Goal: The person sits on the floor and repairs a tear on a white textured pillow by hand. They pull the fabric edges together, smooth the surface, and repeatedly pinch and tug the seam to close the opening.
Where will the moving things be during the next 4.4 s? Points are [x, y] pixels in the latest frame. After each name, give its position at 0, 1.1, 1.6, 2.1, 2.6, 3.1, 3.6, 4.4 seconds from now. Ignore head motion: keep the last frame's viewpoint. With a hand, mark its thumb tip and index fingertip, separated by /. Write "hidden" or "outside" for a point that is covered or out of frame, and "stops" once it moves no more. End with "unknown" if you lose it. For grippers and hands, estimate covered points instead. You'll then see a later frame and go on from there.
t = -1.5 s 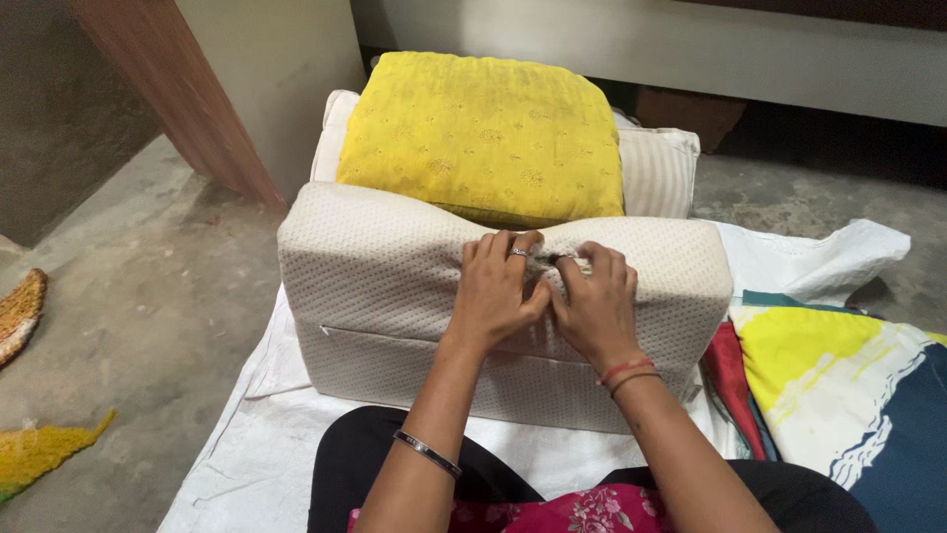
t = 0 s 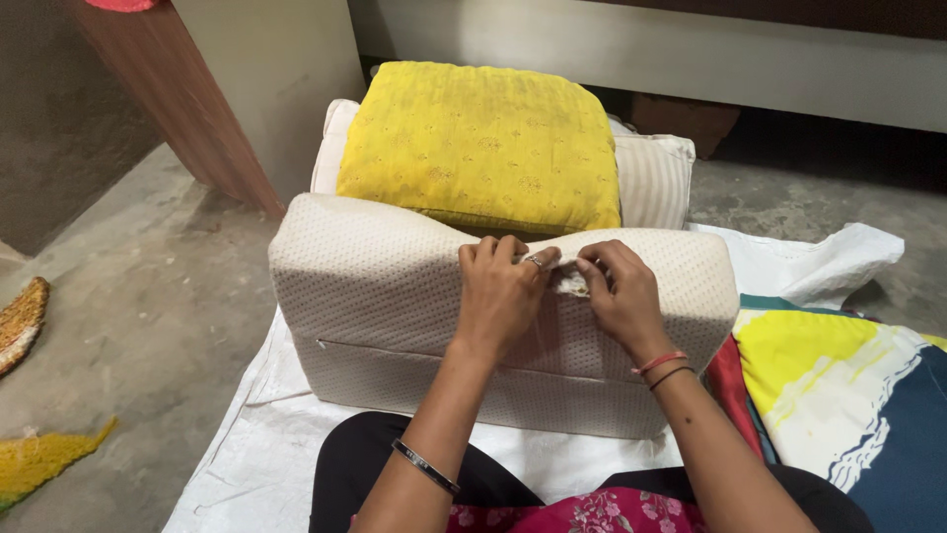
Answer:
left hand: [547, 267]/[553, 251] [546, 270]/[546, 250] [543, 269]/[543, 251] [539, 265]/[540, 244] [545, 261]/[539, 242] [549, 256]/[541, 240] [518, 272]/[535, 247] [526, 279]/[535, 237]
right hand: [580, 262]/[583, 260] [581, 247]/[578, 246] [593, 250]/[585, 239] [617, 233]/[615, 230] [571, 265]/[577, 251] [562, 276]/[569, 254] [581, 264]/[583, 241] [547, 271]/[561, 256]

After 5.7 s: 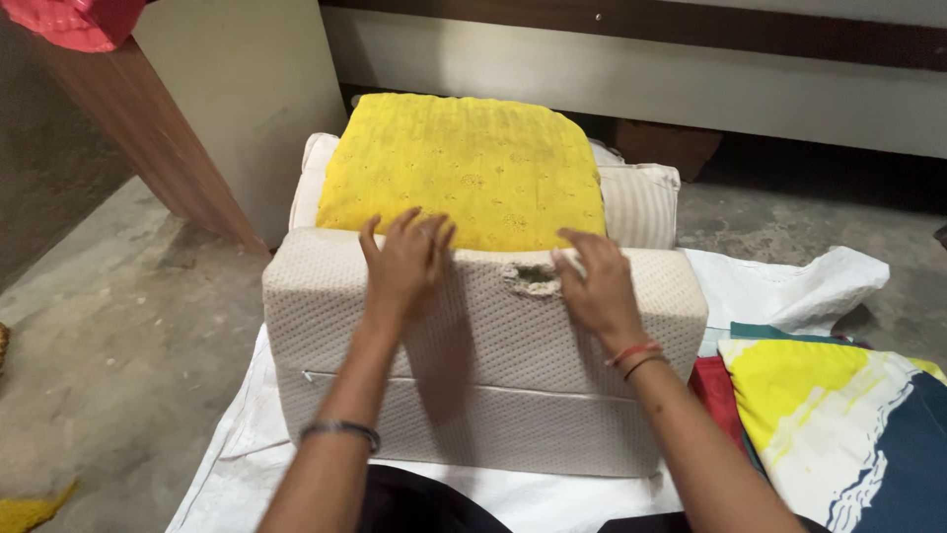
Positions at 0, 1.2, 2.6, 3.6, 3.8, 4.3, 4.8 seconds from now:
white textured contour pillow: [481, 352] [487, 347] [551, 336] [539, 344] [546, 341] [542, 347] [544, 339]
left hand: [451, 241]/[443, 220] [462, 267]/[433, 237] [522, 279]/[503, 235] [446, 256]/[426, 237] [375, 246]/[350, 235] [390, 271]/[363, 251] [396, 266]/[364, 249]
right hand: [554, 253]/[559, 233] [658, 274]/[715, 258] [589, 303]/[615, 262] [665, 255]/[663, 238] [734, 237]/[746, 236] [734, 283]/[751, 273] [474, 331]/[502, 296]

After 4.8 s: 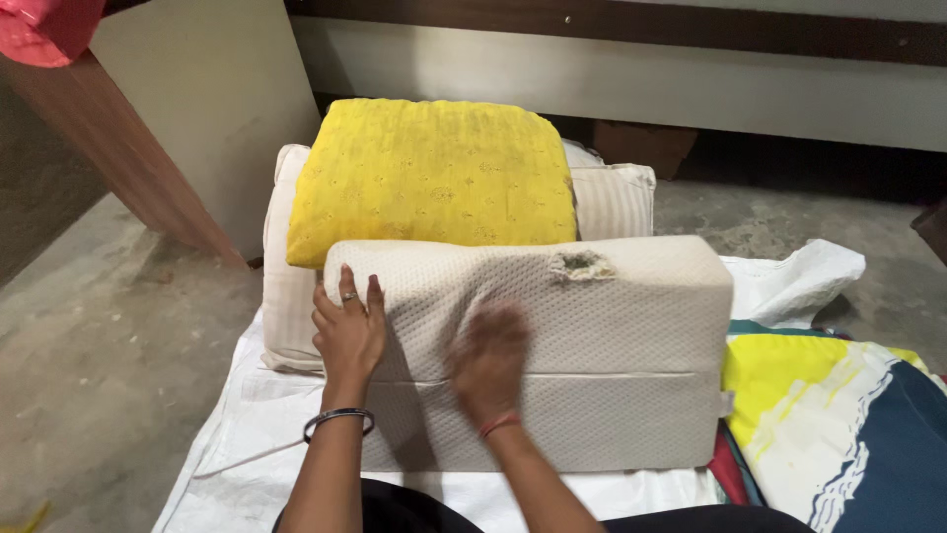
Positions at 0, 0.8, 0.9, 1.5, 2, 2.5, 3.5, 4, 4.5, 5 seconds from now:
left hand: [377, 282]/[345, 265] [376, 281]/[340, 265] [375, 280]/[324, 258] [449, 386]/[419, 346] [352, 370]/[327, 375] [367, 362]/[360, 372] [343, 355]/[336, 368] [441, 271]/[424, 253] [463, 264]/[458, 252] [372, 262]/[342, 252]
right hand: [459, 345]/[485, 308] [599, 397]/[580, 365] [610, 395]/[597, 364] [601, 397]/[592, 360] [589, 391]/[596, 361] [576, 398]/[597, 362] [563, 399]/[586, 362] [557, 405]/[578, 355] [559, 398]/[574, 358] [546, 336]/[571, 331]

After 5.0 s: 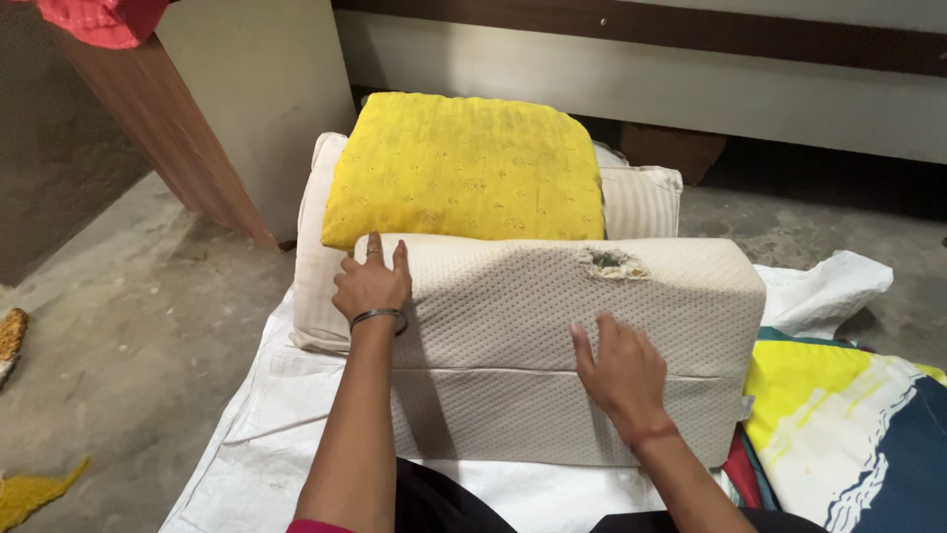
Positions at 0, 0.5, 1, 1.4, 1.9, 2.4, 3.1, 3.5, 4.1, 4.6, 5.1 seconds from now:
white textured contour pillow: [559, 348] [561, 353] [559, 353] [554, 353] [549, 356] [543, 353] [566, 363] [550, 361] [536, 385] [540, 384] [570, 368]
left hand: [401, 248]/[372, 237] [396, 266]/[374, 253] [394, 267]/[373, 255] [392, 266]/[362, 256] [474, 325]/[444, 285] [360, 352]/[341, 347] [444, 303]/[406, 277] [441, 349]/[391, 315] [370, 350]/[319, 372] [377, 353]/[333, 375] [378, 313]/[334, 308]
right hand: [570, 328]/[594, 325] [502, 260]/[533, 262] [586, 234]/[594, 223] [761, 264]/[789, 269] [624, 355]/[640, 318] [733, 352]/[742, 353] [778, 303]/[813, 331] [751, 336]/[782, 353] [433, 461]/[441, 412] [747, 416]/[768, 441] [793, 374]/[837, 336]

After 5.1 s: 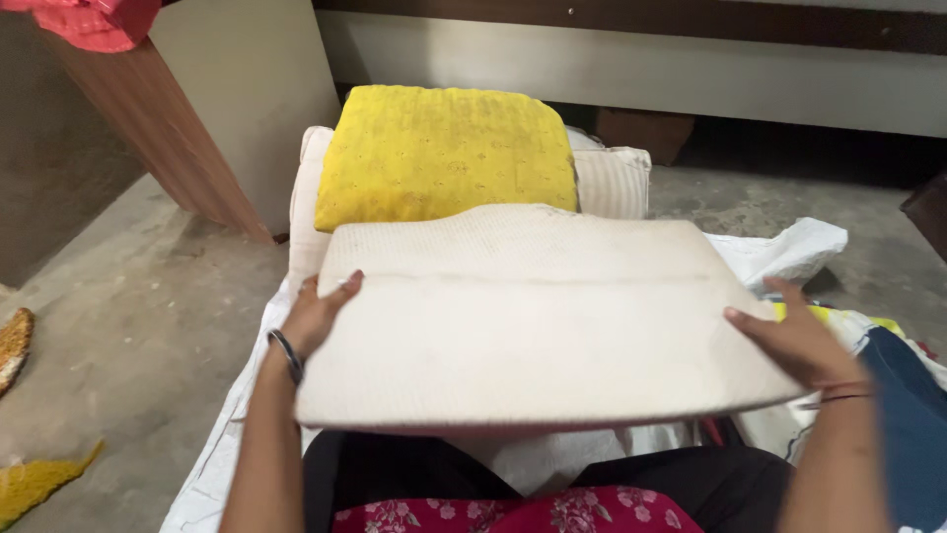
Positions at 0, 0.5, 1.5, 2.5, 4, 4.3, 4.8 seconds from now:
white textured contour pillow: [539, 321] [538, 319] [548, 318] [533, 314] [548, 313] [543, 303] [523, 284]
left hand: [362, 277]/[323, 278] [343, 283]/[350, 299] [516, 247]/[493, 239] [506, 251]/[485, 250] [428, 246]/[417, 215] [488, 261]/[472, 220] [514, 277]/[476, 202]
right hand: [734, 317]/[774, 284] [760, 238]/[769, 242] [497, 315]/[512, 261] [550, 250]/[553, 243] [593, 259]/[597, 265] [590, 220]/[591, 221] [537, 247]/[542, 235]

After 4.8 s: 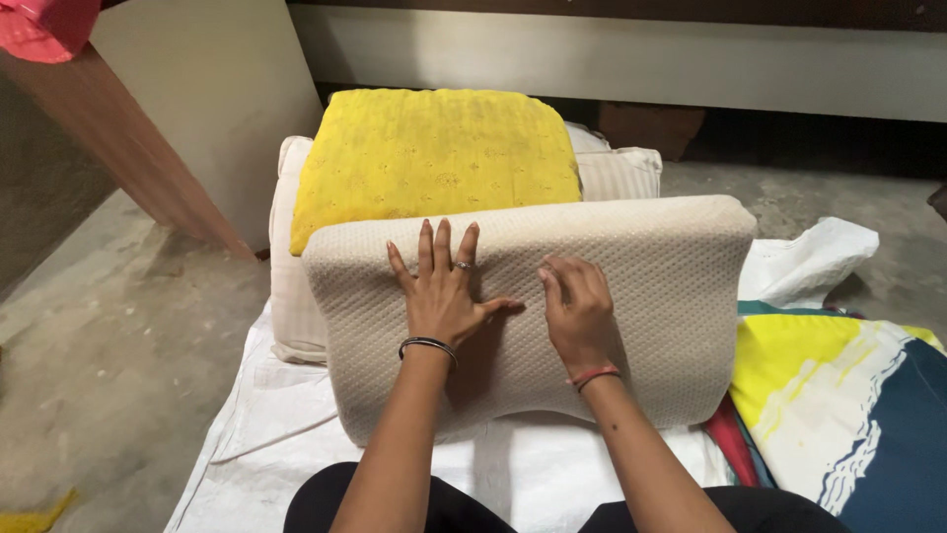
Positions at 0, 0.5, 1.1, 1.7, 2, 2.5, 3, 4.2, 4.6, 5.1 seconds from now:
right hand: [544, 276]/[548, 262] [533, 248]/[536, 239] [545, 258]/[548, 254] [515, 247]/[519, 241] [503, 251]/[505, 247] [497, 257]/[497, 250] [507, 243]/[510, 240] [533, 249]/[534, 250] [515, 252]/[517, 248] [600, 243]/[602, 243]

